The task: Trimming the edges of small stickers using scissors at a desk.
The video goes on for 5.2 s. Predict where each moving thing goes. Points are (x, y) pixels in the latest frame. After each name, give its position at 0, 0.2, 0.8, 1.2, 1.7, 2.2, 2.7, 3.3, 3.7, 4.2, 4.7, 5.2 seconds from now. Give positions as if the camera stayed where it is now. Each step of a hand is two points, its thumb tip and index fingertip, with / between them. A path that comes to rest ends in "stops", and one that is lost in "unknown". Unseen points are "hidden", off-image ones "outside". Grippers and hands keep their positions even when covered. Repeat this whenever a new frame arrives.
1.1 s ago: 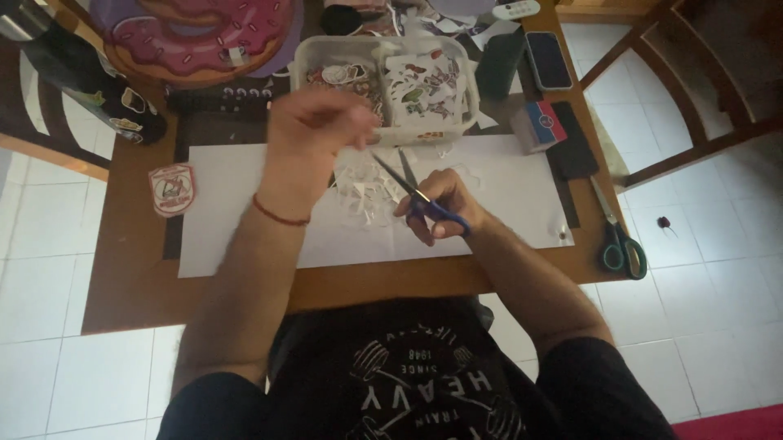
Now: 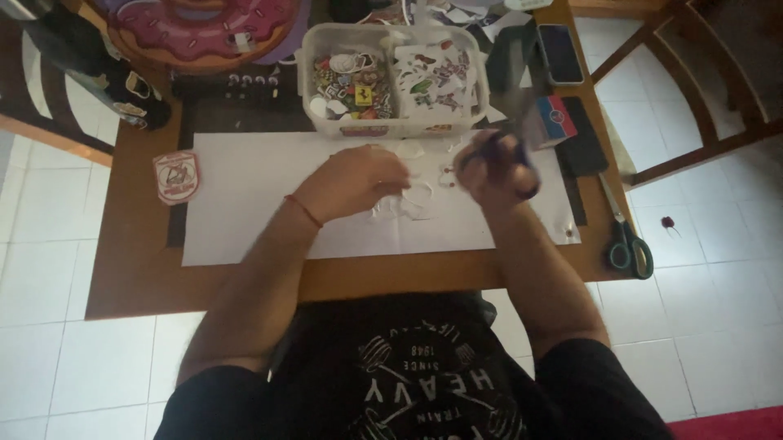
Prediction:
blue-handled scissors: (515, 132) (548, 108) (558, 101) (550, 106) (551, 104) (548, 103) (547, 102) (538, 104) (514, 102) (496, 114) (493, 120) (487, 119)
small white sticker with purple figure: hidden hidden hidden hidden hidden hidden hidden hidden (436, 98) (434, 150) (444, 156) (456, 225)
left hand: (403, 185)/(407, 183) (404, 178)/(406, 170) (404, 78)/(433, 83) (436, 69)/(450, 71) (422, 63)/(431, 70) (416, 115)/(419, 110) (428, 76)/(408, 89) (437, 89)/(434, 86) (458, 78)/(451, 80) (445, 128)/(446, 125) (431, 136)/(437, 127) (440, 190)/(436, 182)
right hand: (516, 169)/(494, 146) (552, 150)/(526, 117) (546, 133)/(547, 113) (528, 138)/(531, 142) (533, 140)/(527, 123) (527, 138)/(504, 103) (523, 139)/(507, 103) (519, 142)/(504, 109) (482, 124)/(480, 107) (451, 143)/(463, 117) stops

